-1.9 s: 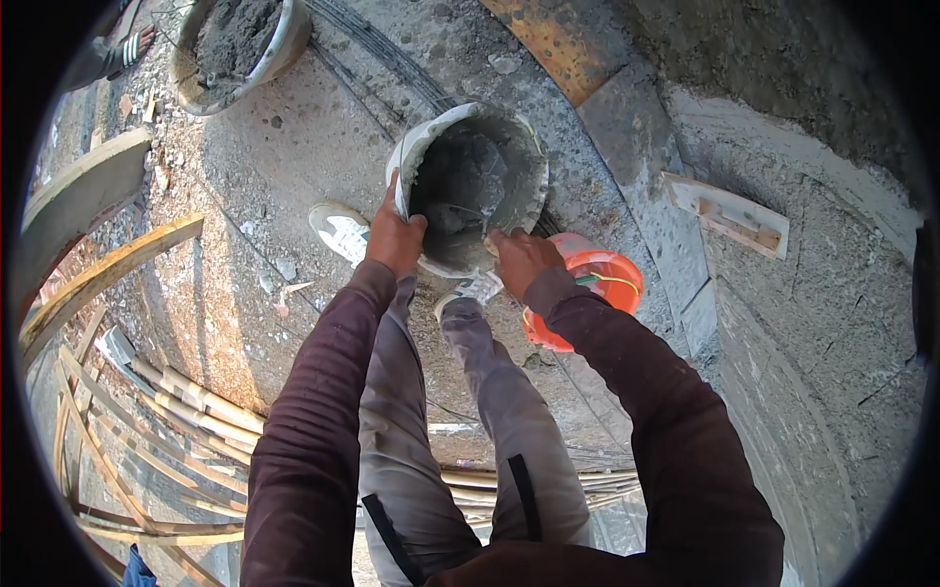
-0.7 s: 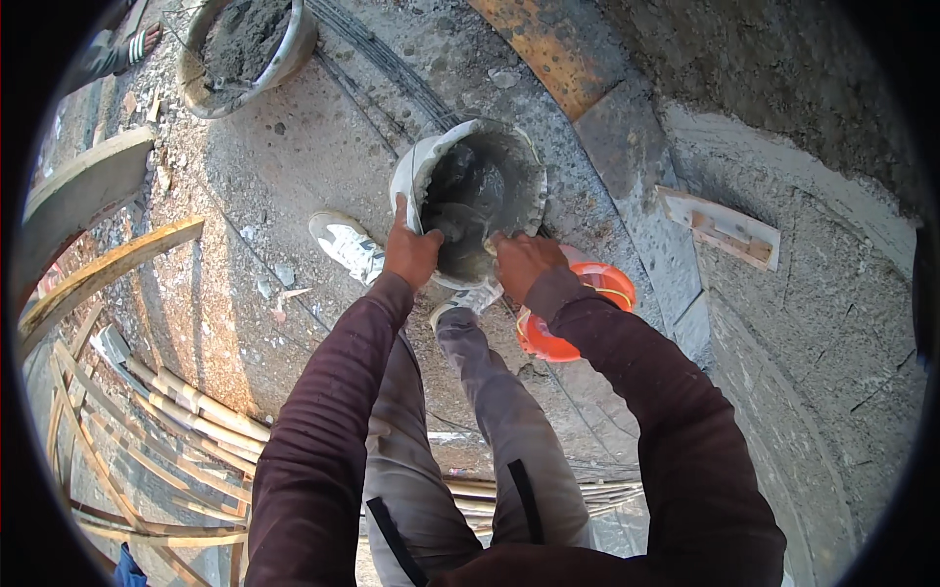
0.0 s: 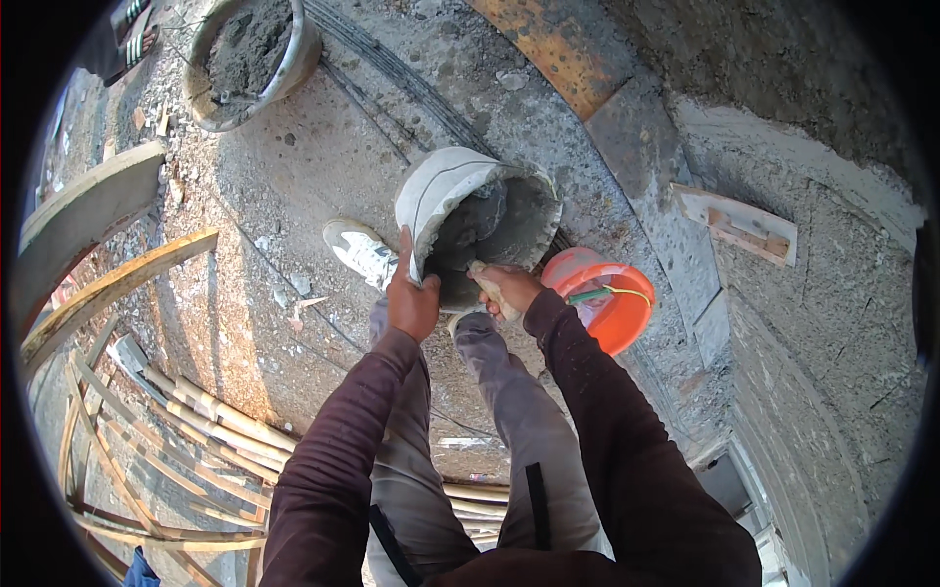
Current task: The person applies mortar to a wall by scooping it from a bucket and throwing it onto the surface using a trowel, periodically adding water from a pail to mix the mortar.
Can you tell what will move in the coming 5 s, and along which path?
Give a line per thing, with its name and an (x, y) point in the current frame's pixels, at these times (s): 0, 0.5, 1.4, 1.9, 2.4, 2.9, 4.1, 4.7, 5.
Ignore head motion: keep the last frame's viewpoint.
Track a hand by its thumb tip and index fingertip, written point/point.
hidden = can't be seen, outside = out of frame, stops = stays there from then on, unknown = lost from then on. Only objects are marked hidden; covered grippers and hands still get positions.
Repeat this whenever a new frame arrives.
white mortar bucket: (476, 225) (467, 392) hidden hidden hidden hidden (110, 403) hidden hidden
wooden-handled steel trowel: (474, 266) (553, 364) hidden hidden hidden hidden hidden hidden hidden
left hand: (430, 278)/(405, 226) (395, 477)/(388, 438) unknown
right hand: (479, 266)/(472, 276) (569, 429)/(584, 384) unknown

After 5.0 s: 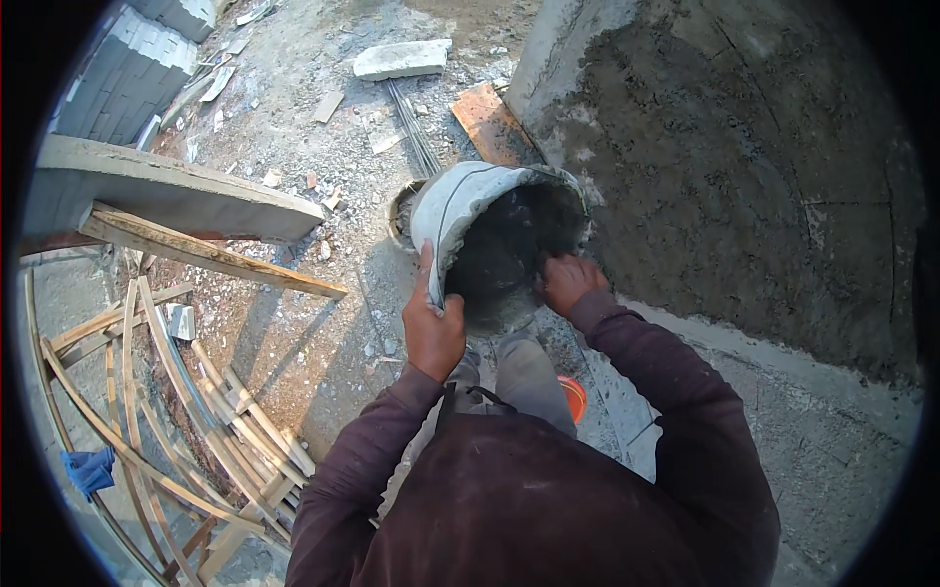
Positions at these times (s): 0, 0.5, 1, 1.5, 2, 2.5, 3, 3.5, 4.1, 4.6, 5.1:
white mortar bucket: (498, 247) (435, 277) (369, 329) (467, 276) (490, 250) (422, 254) (372, 315) (458, 274) (498, 244) (439, 273) (361, 308)
wooden-handled steel trowel: (535, 273) (447, 290) (539, 235) (588, 258) (529, 265) (429, 278) (516, 193) (598, 193) (515, 260) (442, 297) (408, 270)
left hand: (454, 296)/(429, 240) (398, 326)/(393, 311) (352, 376)/(345, 367) (426, 316)/(423, 302) (443, 302)/(426, 245) (389, 312)/(377, 288) (363, 365)/(350, 356) (423, 319)/(416, 306) (440, 290)/(430, 242) (397, 331)/(377, 290) (349, 362)/(338, 350)
right hand: (545, 282)/(550, 264) (477, 315)/(483, 298) (556, 245)/(563, 254) (616, 279)/(620, 274) (547, 285)/(551, 273) (451, 301)/(457, 282) (535, 198)/(538, 210) (627, 220)/(620, 226) (525, 299)/(527, 283) (439, 315)/(447, 301) (457, 286)/(459, 269)

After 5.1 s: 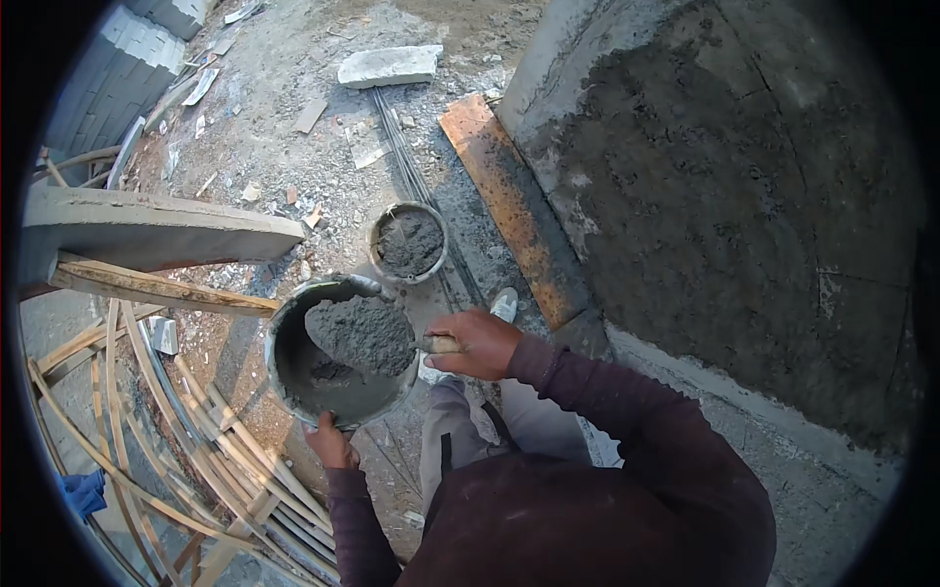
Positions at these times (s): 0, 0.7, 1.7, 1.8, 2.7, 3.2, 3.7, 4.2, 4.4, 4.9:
white mortar bucket: (339, 354) (434, 317) (398, 362) (394, 368) (322, 333) (357, 312) (462, 270) (407, 302) (396, 306) (425, 243)
wooden-handled steel trowel: (385, 339) (601, 287) (451, 322) (446, 346) (363, 314) (680, 112) (461, 304) (447, 299) (470, 289) (421, 258)
left hand: (329, 411)/(317, 396) (398, 367)/(391, 348) (359, 415)/(331, 365) (356, 422)/(326, 372) (310, 393)/(301, 380) (335, 366)/(324, 354) (384, 315)/(389, 283) (345, 352)/(331, 292) (339, 364)/(322, 306) (363, 311)/(359, 287)
right hand: (439, 360)/(441, 337) (623, 324)/(613, 321) (459, 363)/(460, 352) (454, 366)/(461, 353) (429, 336)/(440, 320) (685, 128)/(671, 143) (471, 330)/(478, 313) (448, 342)/(451, 333) (471, 318)/(479, 307) (435, 295)/(447, 275)

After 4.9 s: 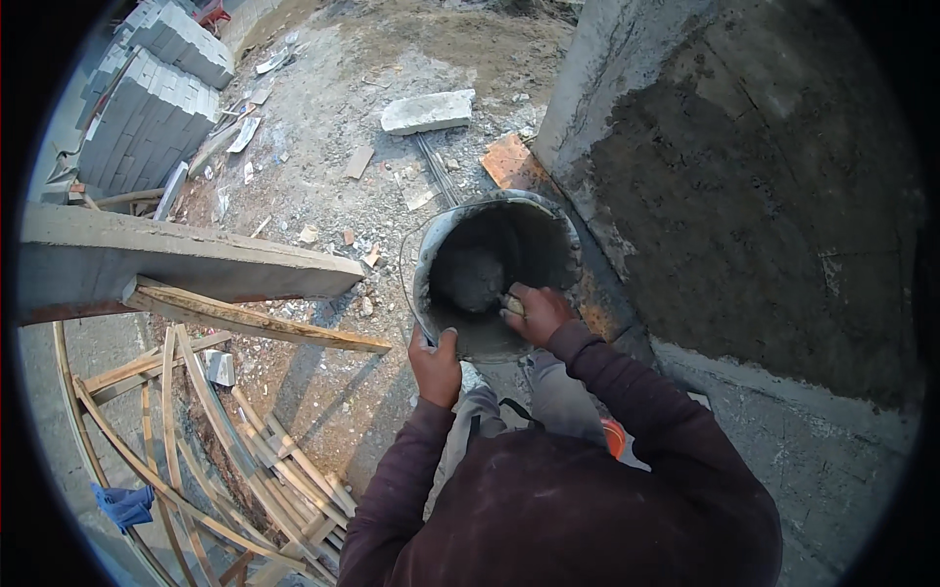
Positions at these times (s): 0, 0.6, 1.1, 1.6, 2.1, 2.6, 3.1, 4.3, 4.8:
white mortar bucket: (495, 274) (383, 371) (474, 314) (547, 295) (493, 302) (447, 313) (472, 307) (414, 295) (425, 325)
wooden-handled steel trowel: (491, 288) (556, 236) (587, 289) (558, 296) (530, 284) (490, 302) (475, 321) (806, 107) (639, 152)
left hand: (449, 331)/(443, 313) (374, 410)/(375, 411) (446, 355)/(438, 342) (472, 328)/(477, 301) (437, 345)/(436, 311) (407, 360)/(391, 315) (406, 365)/(396, 319) (394, 354)/(389, 351) (404, 386)/(404, 379)
right hand: (505, 316)/(512, 299) (565, 236)/(564, 247) (598, 311)/(595, 309) (549, 332)/(551, 305) (515, 323)/(523, 307) (491, 329)/(495, 320) (466, 339)/(478, 319) (822, 125)/(802, 136) (644, 178)/(652, 180)

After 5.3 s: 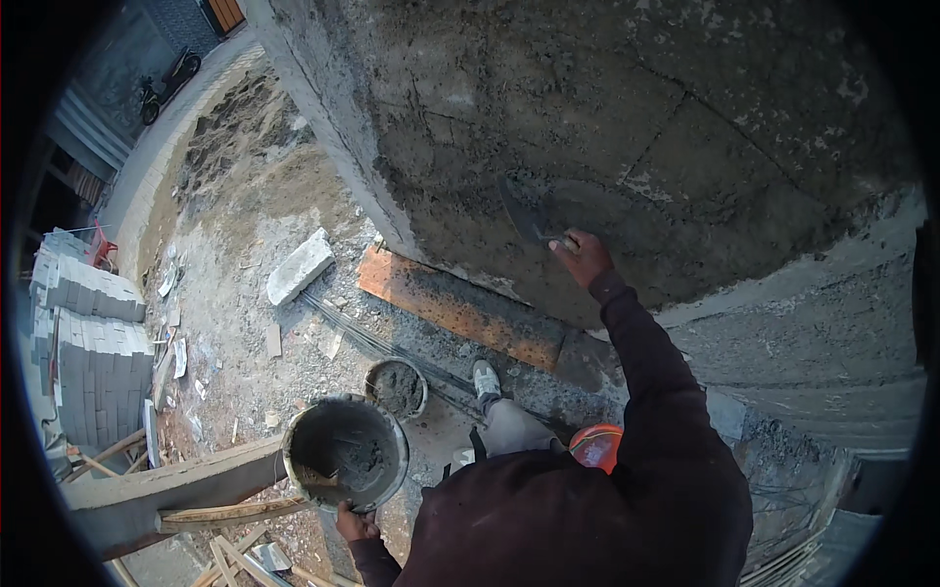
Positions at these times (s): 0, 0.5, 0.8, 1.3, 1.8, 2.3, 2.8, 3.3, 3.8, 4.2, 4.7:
white mortar bucket: (345, 453) (376, 478) (399, 528) (386, 506) (380, 341) (382, 333) (347, 331) (359, 345) (382, 355) (336, 457) (372, 518)
wooden-handled steel trowel: (533, 223) (596, 267) (408, 502) (539, 129) (409, 355) (351, 363) (353, 354) (348, 379) (345, 403) (356, 379) (405, 209)
left hand: (344, 501)/(349, 495) (381, 528)/(383, 523) (402, 560)/(403, 556) (396, 555)/(397, 548) (356, 438)/(349, 427) (328, 441)/(295, 409) (299, 438)/(268, 406) (299, 451)/(272, 423) (317, 436)/(314, 420) (327, 496)/(319, 493) (379, 547)/(381, 543)
right hand: (553, 243)/(566, 246) (628, 309)/(648, 290) (464, 510)/(460, 477) (576, 151)/(581, 176) (450, 394)/(438, 368) (393, 398)/(369, 371) (358, 387)/(362, 362) (370, 395)/(383, 375) (372, 434)/(381, 417) (393, 377)/(400, 385) (428, 221)/(434, 220)

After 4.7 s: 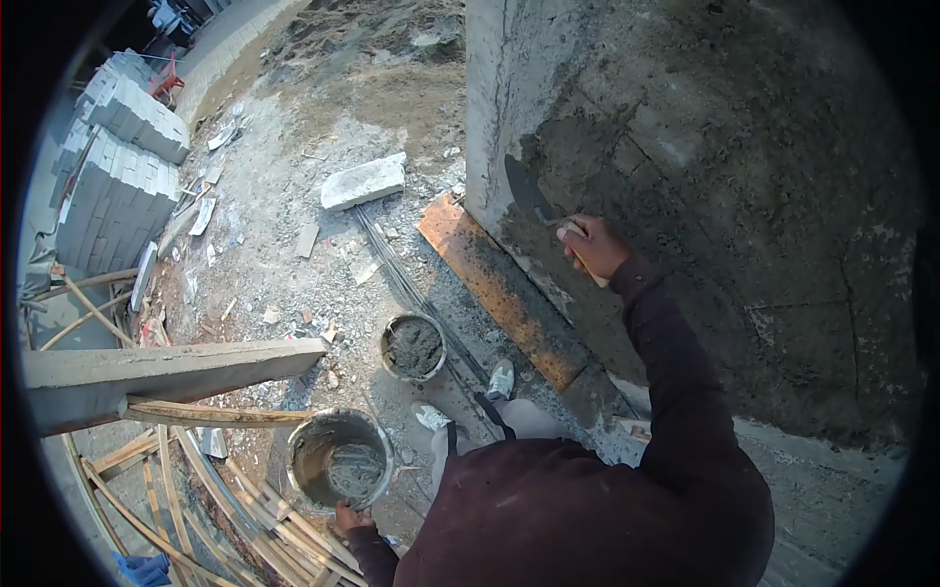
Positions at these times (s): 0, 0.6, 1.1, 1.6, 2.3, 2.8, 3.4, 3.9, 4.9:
white mortar bucket: (339, 461) (344, 446) (343, 418) (337, 453) (364, 342) (305, 286) (298, 283) stops
wooden-handled steel trowel: (540, 205) (556, 174) (604, 263) (613, 229) (562, 439) (536, 504) (507, 535) (489, 511) (535, 424)
white mortar bucket: (413, 348) (413, 348) (413, 348) (413, 348) (413, 348) (413, 348) (413, 348) (415, 343) (452, 368)
left hand: (342, 499)/(344, 495) (345, 492)/(348, 487) (334, 464)/(338, 456) (332, 490)/(336, 481) (321, 390)/(325, 389) (278, 327)/(286, 329) (403, 392)/(404, 389) (404, 319)/(406, 328) (413, 376)/(409, 387)
right hand: (561, 233)/(562, 230) (566, 213)/(578, 211) (624, 316)/(637, 297) (630, 259)/(626, 263) (528, 508)/(533, 513) (526, 527)/(529, 531) (490, 546)/(488, 552) (475, 534)/(475, 539) (535, 446)/(541, 440)

